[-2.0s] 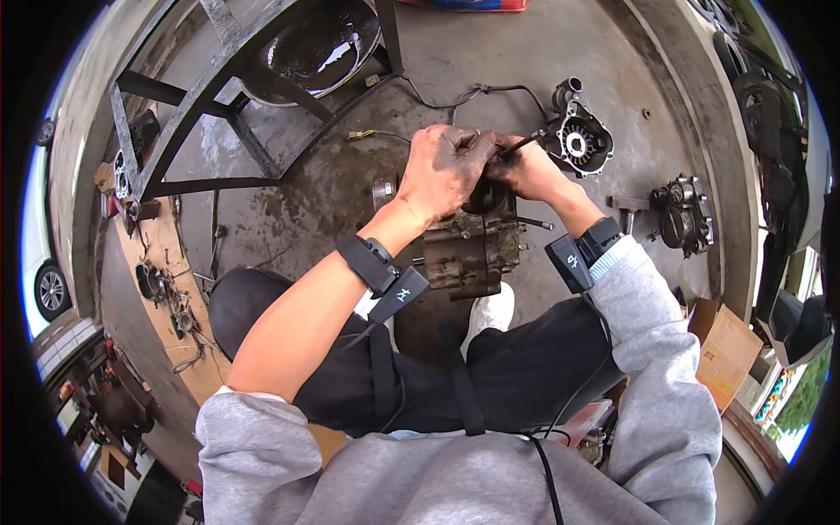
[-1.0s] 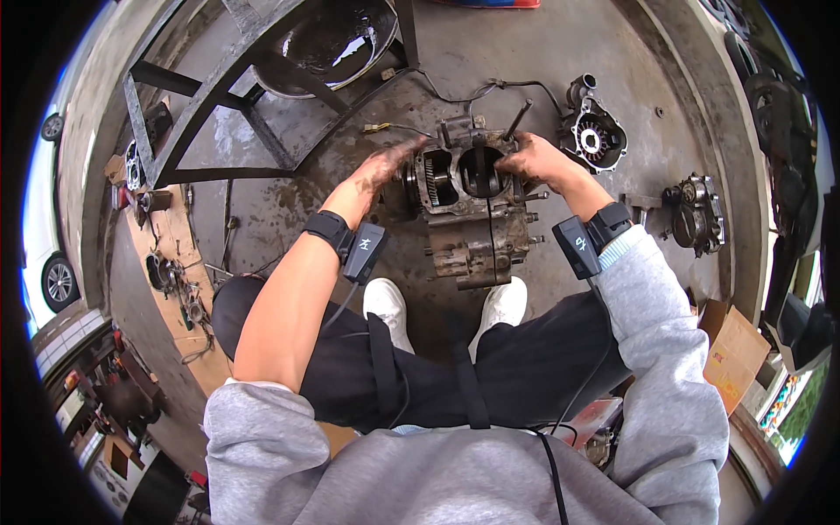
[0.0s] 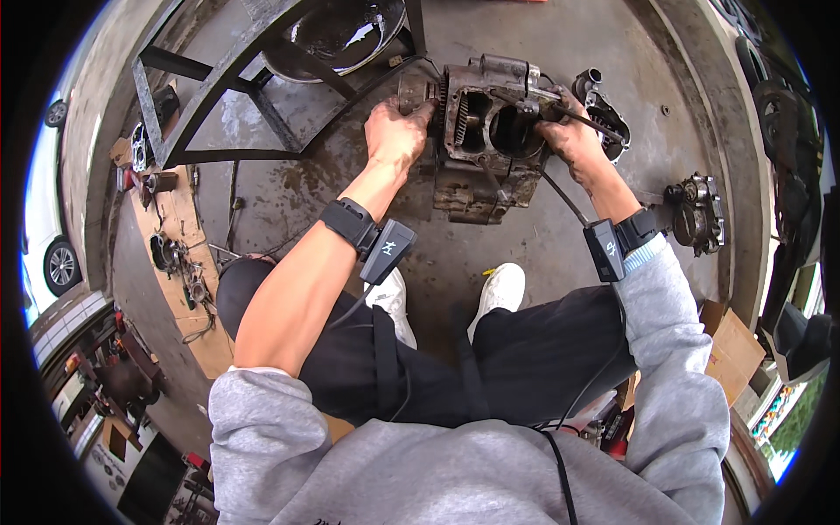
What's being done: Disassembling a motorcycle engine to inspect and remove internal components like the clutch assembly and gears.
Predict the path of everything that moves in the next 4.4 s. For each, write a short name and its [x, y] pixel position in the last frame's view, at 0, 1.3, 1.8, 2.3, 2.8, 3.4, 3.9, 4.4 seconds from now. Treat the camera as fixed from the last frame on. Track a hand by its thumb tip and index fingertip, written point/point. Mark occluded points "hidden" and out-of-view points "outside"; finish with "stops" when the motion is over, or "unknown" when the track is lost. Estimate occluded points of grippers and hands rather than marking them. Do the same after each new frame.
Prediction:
oily motorcycle engine crankcase: [488, 139] [483, 80] [512, 95] [565, 95] [542, 105] [528, 108] [512, 109] [535, 106]
left hand: [423, 114]/[418, 107] [404, 125]/[394, 134] [479, 173]/[464, 75] [472, 159]/[473, 61] [449, 160]/[459, 60] [448, 170]/[466, 63] [449, 170]/[466, 61] [458, 164]/[473, 64]
right hand: [536, 127]/[535, 98] [526, 121]/[533, 83] [505, 179]/[522, 135] [508, 176]/[525, 142] [541, 141]/[535, 131] [532, 140]/[545, 118] [528, 162]/[533, 119] [528, 169]/[530, 111]

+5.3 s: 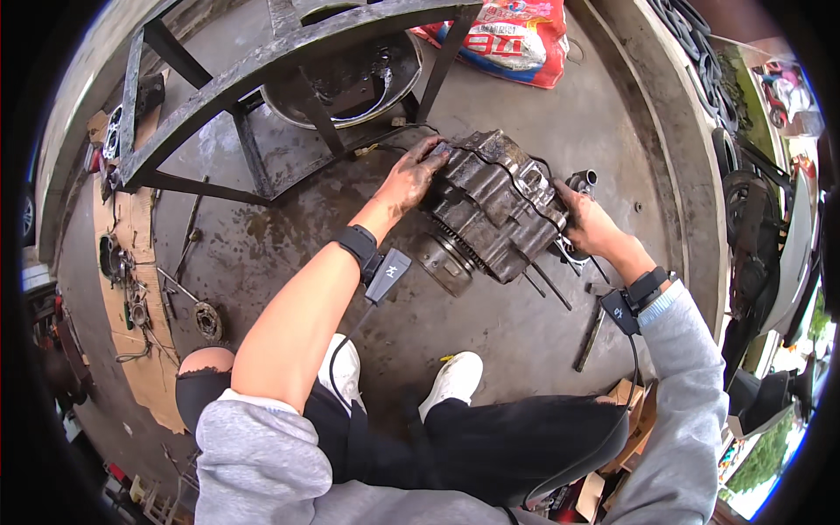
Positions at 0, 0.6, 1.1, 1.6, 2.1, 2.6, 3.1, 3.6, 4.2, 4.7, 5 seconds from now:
oily motorcycle engine crankcase: [492, 206] [465, 241] [469, 237] [468, 241] [496, 210] [491, 214] [493, 218] [492, 214] [497, 210] stops
left hand: [446, 156]/[442, 143] [390, 252]/[386, 210] [413, 241]/[437, 177] [429, 231]/[423, 186] [457, 257]/[433, 194] [457, 238]/[429, 186] [439, 189]/[433, 182] [425, 208]/[421, 183] [437, 218]/[439, 181] [436, 220]/[435, 188] [417, 212]/[415, 184]
right hand: [564, 222]/[547, 183] [559, 179]/[533, 127] [493, 319]/[504, 297] [499, 305]/[492, 295] [564, 222]/[575, 209] [558, 198]/[563, 190] [560, 203]/[563, 196] [566, 202]/[570, 190] [586, 217]/[597, 196] [600, 218]/[609, 199] [597, 222]/[609, 200]

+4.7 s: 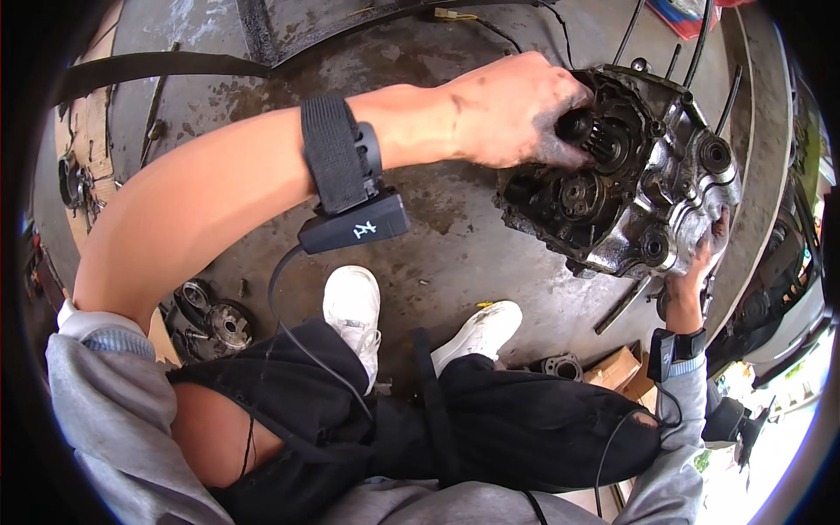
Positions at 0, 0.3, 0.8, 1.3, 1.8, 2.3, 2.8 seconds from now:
oily motorcycle engine crankcase: [627, 168] [624, 169] [625, 172] [626, 179] [609, 171] [561, 138] [568, 132]
left hand: [576, 165]/[575, 112] [551, 143]/[552, 95] [552, 133]/[563, 99] [570, 148]/[567, 123] [467, 136]/[526, 104] [378, 90]/[380, 43] [407, 26]/[406, 44]
right hand: [703, 216]/[712, 197] [702, 221]/[713, 198] [702, 220]/[714, 196] [695, 222]/[705, 202] [666, 211]/[653, 191] [671, 245]/[662, 173] [680, 220]/[675, 175]

